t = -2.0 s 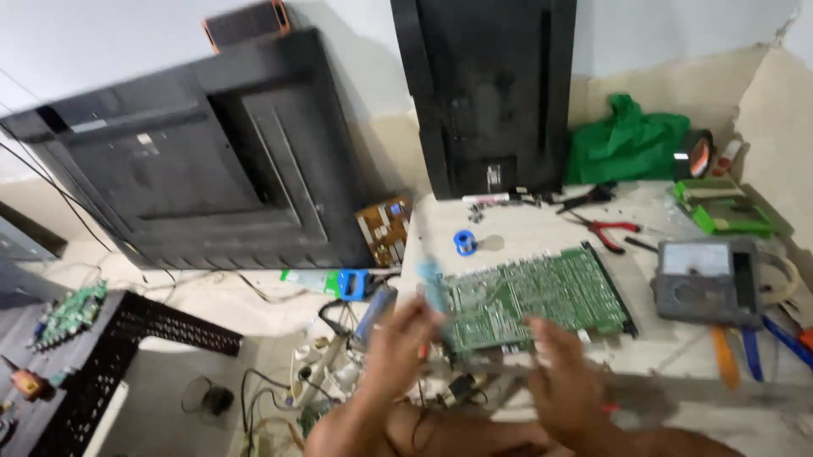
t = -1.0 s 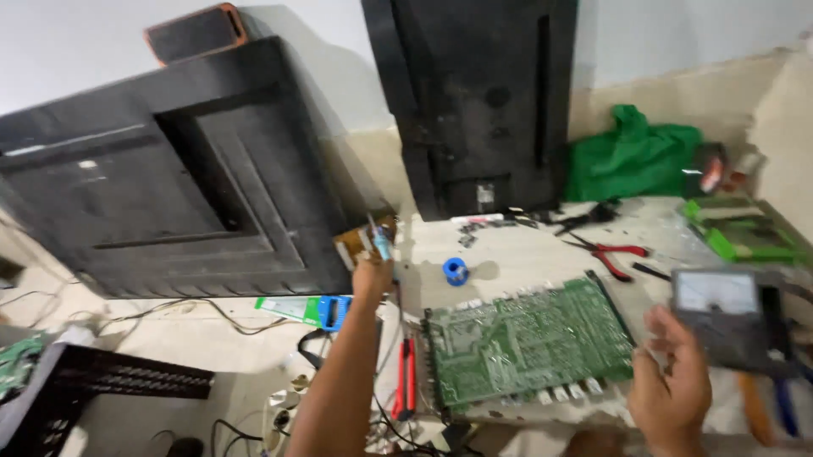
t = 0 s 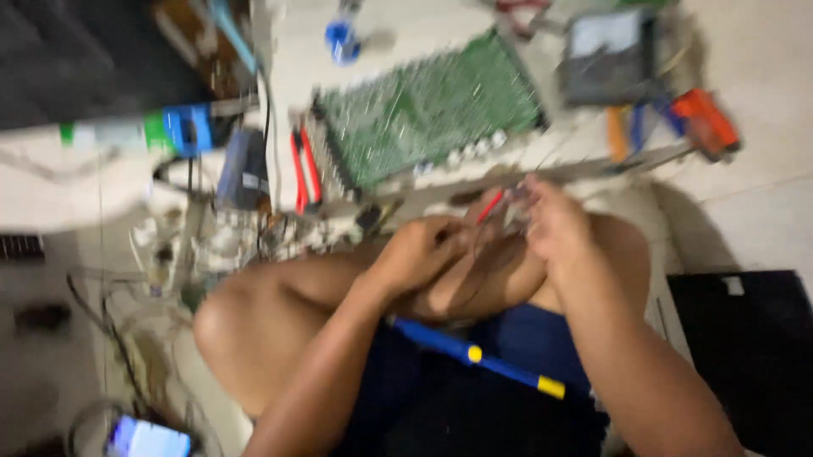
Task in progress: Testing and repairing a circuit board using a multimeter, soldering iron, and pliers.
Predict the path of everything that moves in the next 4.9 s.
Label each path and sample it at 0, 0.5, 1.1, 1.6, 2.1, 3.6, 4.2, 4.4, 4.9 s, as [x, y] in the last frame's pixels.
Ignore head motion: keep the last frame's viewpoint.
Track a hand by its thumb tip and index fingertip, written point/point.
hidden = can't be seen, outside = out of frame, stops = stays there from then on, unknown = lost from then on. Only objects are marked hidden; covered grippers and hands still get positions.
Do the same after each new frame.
red multimeter probe: [489, 207] [448, 241] [379, 297] hidden hidden [406, 161] stops
left hand: [459, 244]/[464, 230] [500, 236]/[507, 207] [510, 328]/[521, 233] [350, 255]/[350, 247] [410, 264]/[416, 246] [346, 165]/[338, 144] [349, 166]/[339, 149] stops
right hand: [527, 177]/[521, 179] [569, 183]/[563, 180] [613, 165]/[590, 150] [662, 215]/[649, 198] [410, 235]/[398, 219] [380, 160]/[373, 143] stops

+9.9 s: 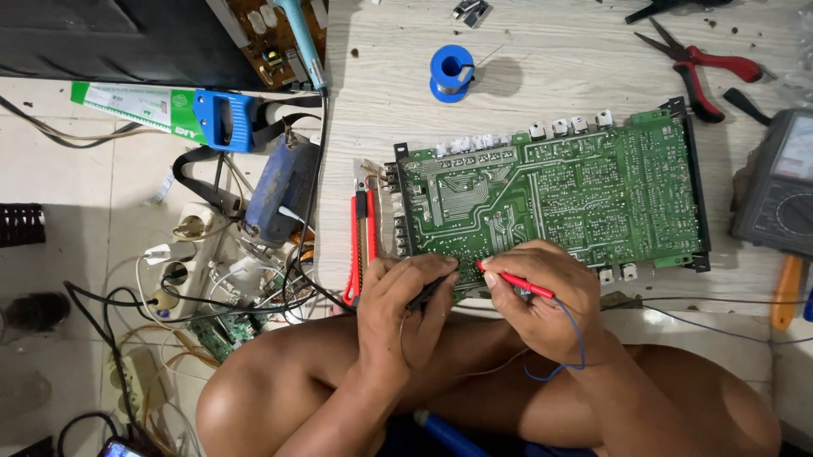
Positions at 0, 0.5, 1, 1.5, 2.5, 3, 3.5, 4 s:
red multimeter probe: [518, 281] [519, 278] [532, 269] [522, 281] stops
left hand: [453, 285]/[452, 268] [466, 320]/[467, 302] unknown
right hand: [490, 280]/[489, 265] [505, 267]/[504, 252] [523, 262]/[524, 248] [493, 271]/[492, 270] [499, 274]/[499, 259] [503, 281]/[501, 268] [496, 278]/[496, 265] [494, 275]/[492, 262]

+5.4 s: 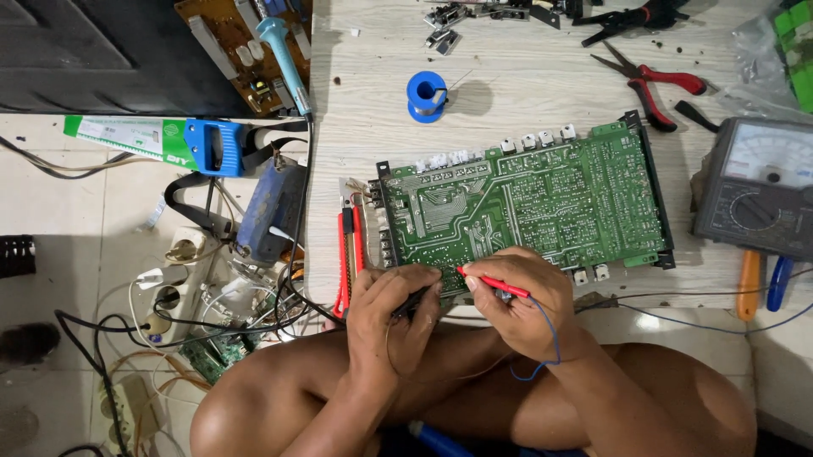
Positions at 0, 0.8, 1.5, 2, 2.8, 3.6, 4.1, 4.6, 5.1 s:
red multimeter probe: [497, 283] [496, 284] [494, 281] [494, 280] [494, 281] [491, 281] [492, 282] [490, 273] [486, 264]
left hand: [437, 295]/[435, 277] [431, 295]/[433, 275] [435, 294]/[433, 278] [435, 293]/[434, 276] [435, 293]/[434, 279] [435, 296]/[434, 277] [434, 295]/[434, 278] [428, 287]/[429, 281] [422, 296]/[419, 280]

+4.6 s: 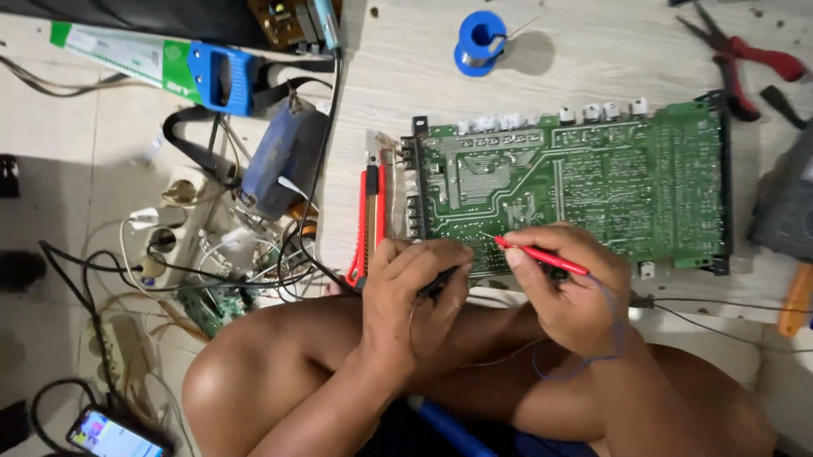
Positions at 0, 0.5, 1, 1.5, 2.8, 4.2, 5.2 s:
red multimeter probe: [542, 255] [536, 244] [536, 234] [550, 231] [505, 298] [540, 265] [541, 265]
left hand: [471, 263]/[474, 257] [461, 272]/[462, 255] [461, 273]/[464, 254] [460, 274]/[463, 257] [462, 275]/[464, 253] [465, 279]/[467, 257] [465, 281]/[469, 258]
right hand: [511, 250]/[510, 241] [512, 249]/[506, 238] [517, 243]/[504, 237] [525, 245]/[514, 235] [495, 274]/[498, 269] [509, 263]/[511, 251] [511, 265]/[511, 250]

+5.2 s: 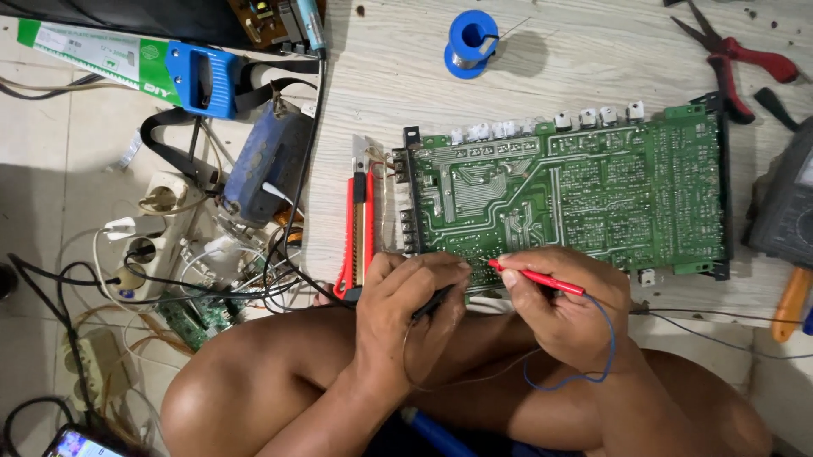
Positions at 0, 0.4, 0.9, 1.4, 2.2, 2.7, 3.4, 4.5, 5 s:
red multimeter probe: [539, 278] [537, 272] [541, 274] [553, 279] outside outside outside [633, 314] [568, 330]
black multimeter probe: [432, 302] [426, 298] [426, 294] [424, 290] [415, 298] [380, 289] [381, 386] [457, 337] [446, 353]
large green circuit board: [568, 201] [568, 201] [568, 201] [568, 201] [590, 188] [612, 174] [609, 291] [626, 256] [626, 256]
left hand: [460, 297]/[464, 273] [458, 290]/[464, 269] [460, 291]/[462, 271] [452, 284]/[455, 267] [455, 296]/[453, 276] [424, 288]/[416, 267] [437, 388]/[428, 361] [500, 345]/[520, 303] [479, 347]/[479, 330]
right hand: [508, 278]/[507, 263] [510, 273]/[509, 256] [515, 276]/[514, 260] [527, 284]/[529, 269] outside [794, 200]/[797, 185] [797, 409]/[809, 396] [590, 318]/[595, 302] [537, 323]/[549, 312]

